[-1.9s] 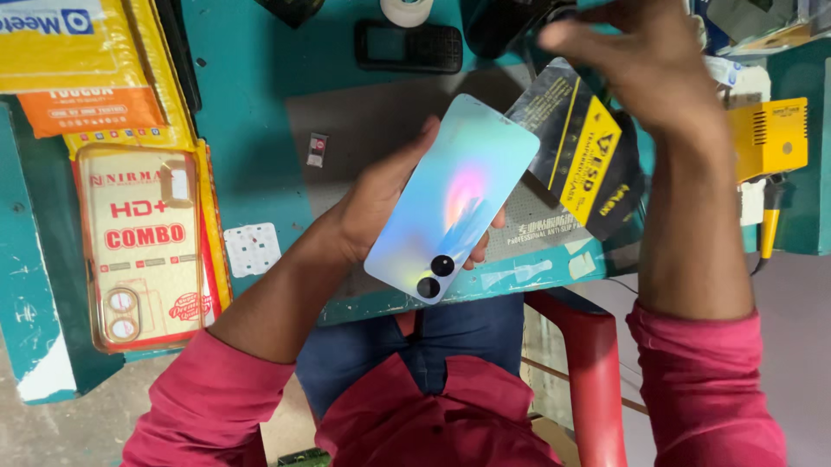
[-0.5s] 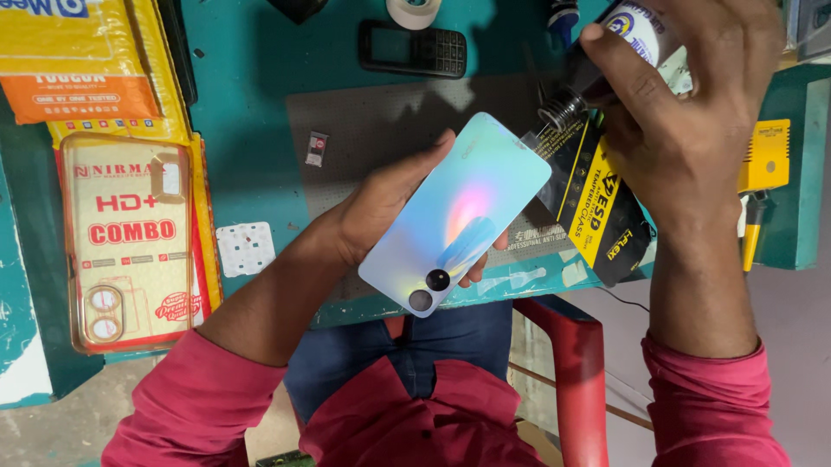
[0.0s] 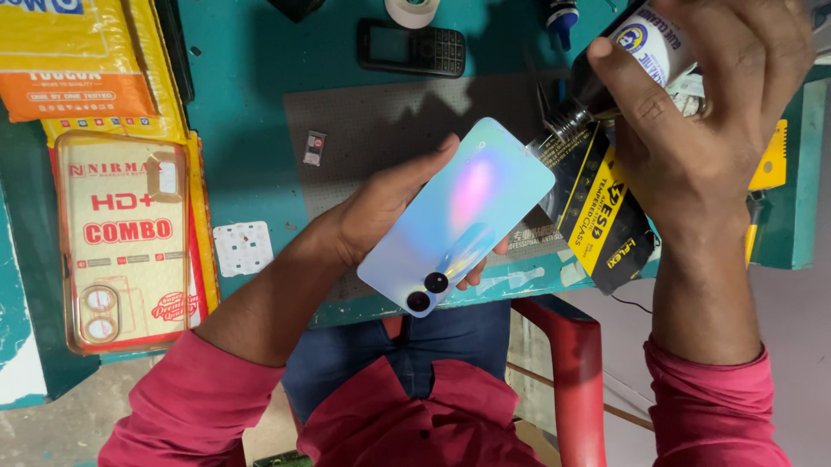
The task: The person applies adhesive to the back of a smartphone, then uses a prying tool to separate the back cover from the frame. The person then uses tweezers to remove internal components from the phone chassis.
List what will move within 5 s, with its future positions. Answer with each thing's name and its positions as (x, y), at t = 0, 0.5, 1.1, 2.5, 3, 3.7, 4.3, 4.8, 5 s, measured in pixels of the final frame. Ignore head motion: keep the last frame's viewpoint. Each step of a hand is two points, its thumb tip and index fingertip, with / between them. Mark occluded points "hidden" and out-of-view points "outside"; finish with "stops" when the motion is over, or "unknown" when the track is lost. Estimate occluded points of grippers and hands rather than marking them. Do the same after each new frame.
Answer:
iridescent blue smartphone: (456, 217) (457, 218) (455, 218) (458, 218) (459, 219) (451, 215) (455, 249) (453, 264) (449, 262)
dark glue cleaner bottle: (636, 58) (637, 60) (640, 63) (647, 69) (647, 1) outside stops
black and yellow plastic sheet: (602, 214) (603, 215) (604, 216) (608, 218) (595, 207) (591, 192) (586, 252) (592, 235) (594, 229)
left hand: (447, 137)/(514, 202) (448, 141)/(513, 201) (446, 143)/(512, 204) (446, 142)/(513, 204) (456, 143)/(512, 210) (448, 138)/(510, 202) (477, 177)/(485, 276) (486, 185)/(484, 289) (478, 179)/(484, 284)
right hand: (635, 89)/(599, 59) (639, 92)/(604, 62) (634, 96)/(606, 69) (641, 98)/(612, 74) (610, 43)/outside (648, 35)/(629, 44) (542, 209)/(545, 206) (518, 201)/(520, 193) (512, 199)/(508, 186)

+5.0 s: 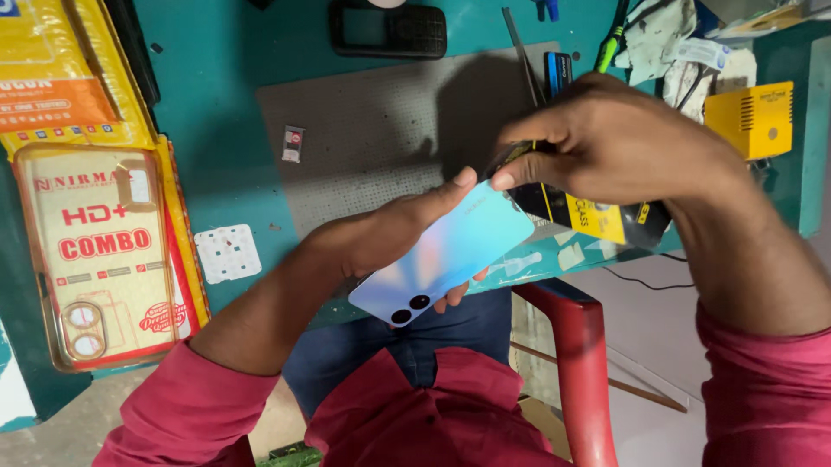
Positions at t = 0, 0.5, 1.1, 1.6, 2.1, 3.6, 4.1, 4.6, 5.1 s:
iridescent blue smartphone: (441, 253) (448, 256) (442, 256) (429, 134) (366, 137) (397, 163) (390, 157) (394, 162) (405, 171)
black and yellow plastic sheet: (591, 211) (609, 204) (605, 199) (575, 189) (443, 295) (464, 278) (469, 264) (473, 264) (466, 272)
left hand: (467, 165)/(479, 273) (459, 167)/(479, 273) (477, 166)/(488, 253) (251, 29)/(476, 72) (212, 42)/(395, 67) (303, 53)/(429, 81) (296, 54)/(422, 90) (305, 51)/(429, 88) (318, 62)/(442, 103)
right hand: (504, 184)/(501, 170) (482, 190)/(476, 169) (480, 196)/(482, 177) (535, 120)/(555, 113) (463, 213)/(462, 216) (465, 201)/(464, 194) (483, 200)/(483, 192) (471, 206)/(472, 203) (463, 200)/(465, 198)

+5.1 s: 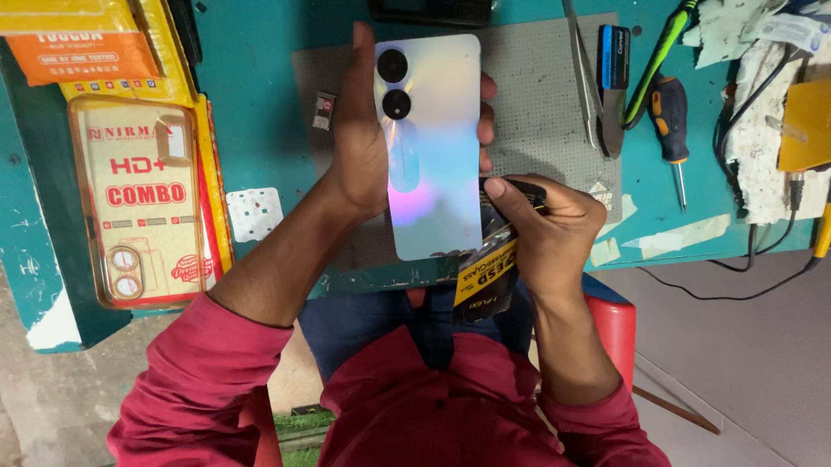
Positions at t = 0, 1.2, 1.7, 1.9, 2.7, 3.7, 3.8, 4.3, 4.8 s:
iridescent blue smartphone: (431, 148) (445, 149) (447, 150) (446, 153) (452, 155) (452, 157) (453, 159) (455, 169) (454, 170)
black and yellow plastic sheet: (488, 259) (498, 226) (509, 214) (511, 211) (516, 192) (527, 183) (530, 185) (537, 202) (534, 203)
left hand: (348, 26)/(476, 77) (365, 35)/(488, 72) (373, 31)/(482, 71) (375, 35)/(484, 78) (391, 43)/(488, 86) (404, 42)/(496, 83) (402, 43)/(496, 82) (405, 55)/(492, 96) (406, 49)/(494, 98)
right hand: (492, 184)/(495, 182) (497, 137)/(501, 134) (499, 126)/(506, 128) (510, 116)/(510, 118) (510, 91)/(522, 103) (515, 111)/(524, 97) (517, 112)/(525, 96) (529, 126)/(534, 114) (522, 131)/(530, 112)

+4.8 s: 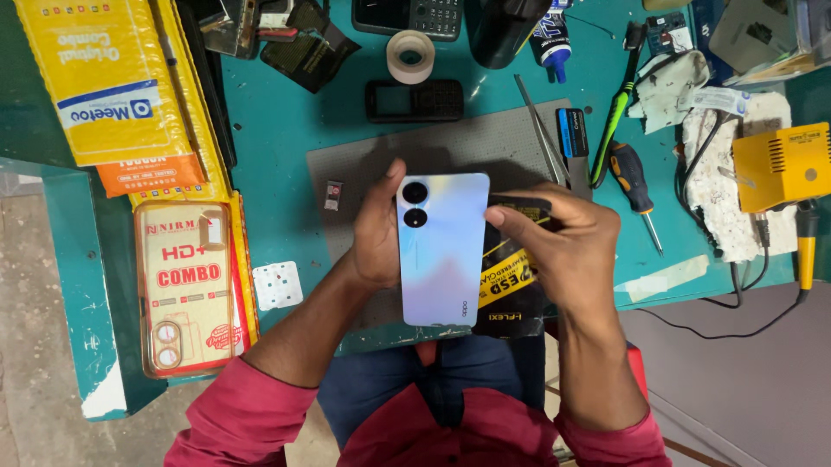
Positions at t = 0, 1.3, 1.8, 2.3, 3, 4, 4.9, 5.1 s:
iridescent blue smartphone: (441, 249) (409, 213) (412, 219) (414, 222) (412, 218) (401, 202) (430, 234) (440, 254)
dark glue cleaner bottle: (506, 26) (524, 36) (525, 35) (521, 36) (551, 30) (499, 18) stops
black and yellow plastic sheet: (509, 272) (487, 216) (490, 226) (489, 231) (489, 229) (475, 201) (504, 194) (519, 210)
left hand: (395, 162)/(467, 191) (344, 126)/(415, 133) (356, 126)/(422, 135) (360, 129)/(427, 142) (354, 123)/(431, 137) (326, 120)/(413, 126) (385, 146)/(465, 197) (407, 170)/(477, 214)
right hand: (491, 215)/(496, 201) (515, 90)/(490, 64) (516, 75)/(483, 59) (496, 80)/(473, 71) (521, 65)/outside (442, 146)/(450, 150) (455, 133)/(454, 125) (474, 164)/(471, 157)

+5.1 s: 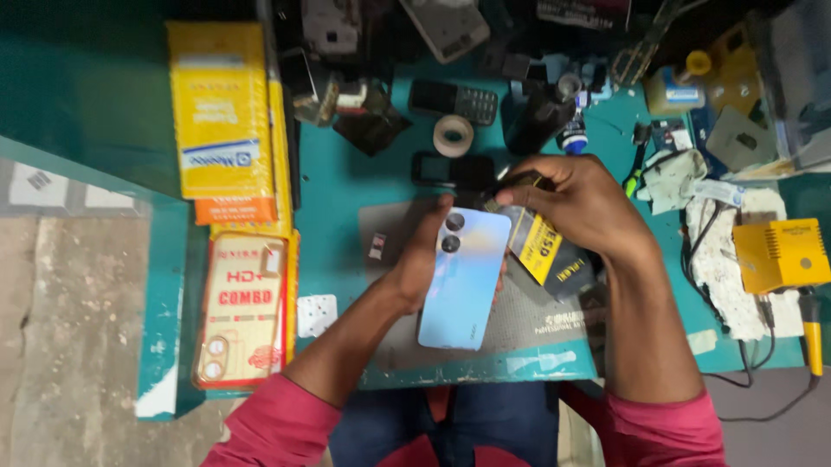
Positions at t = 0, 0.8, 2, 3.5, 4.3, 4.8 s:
iridescent blue smartphone: (464, 278) (480, 279) (461, 260) (451, 258) (461, 236) (429, 228)
black and yellow plastic sheet: (543, 243) (567, 252) (549, 229) (497, 189) (442, 224) (442, 224)
left hand: (442, 198)/(501, 245) (471, 193)/(520, 256) (451, 171)/(507, 234) (425, 164)/(501, 221) (397, 163)/(479, 168) (354, 168)/(449, 174)
right hand: (505, 198)/(502, 191) (502, 199)/(499, 185) (490, 183)/(490, 171) (468, 185)/(475, 104) (474, 292)/(505, 244) (429, 315)/(475, 256)

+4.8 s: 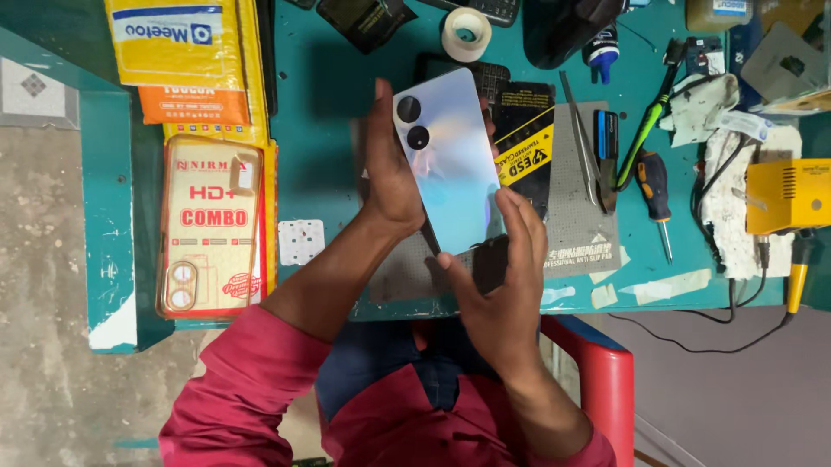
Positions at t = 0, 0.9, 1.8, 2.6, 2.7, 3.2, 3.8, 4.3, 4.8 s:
iridescent blue smartphone: (452, 162) (490, 175) (491, 170) (485, 141) (485, 142) (486, 140) (401, 91) (413, 86) (446, 107)
black and yellow plastic sheet: (522, 153) (522, 153) (522, 153) (522, 153) (522, 153) (522, 153) (525, 162) (540, 156) (549, 190)
left hand: (373, 86)/(477, 103) (436, 105)/(498, 106) (499, 194)/(498, 96) (508, 203)/(493, 98) (510, 199)/(491, 98) (513, 206)/(489, 101) (421, 108)/(344, 37) (423, 114)/(347, 28) (471, 156)/(396, 61)
right hand: (443, 258)/(500, 194) (544, 227)/(559, 188) (498, 178)/(508, 154) (492, 158)/(504, 154) (492, 159)/(507, 156) (500, 155)/(514, 151) (514, 167)/(569, 126) (520, 153)/(534, 134) (547, 170)/(532, 146)

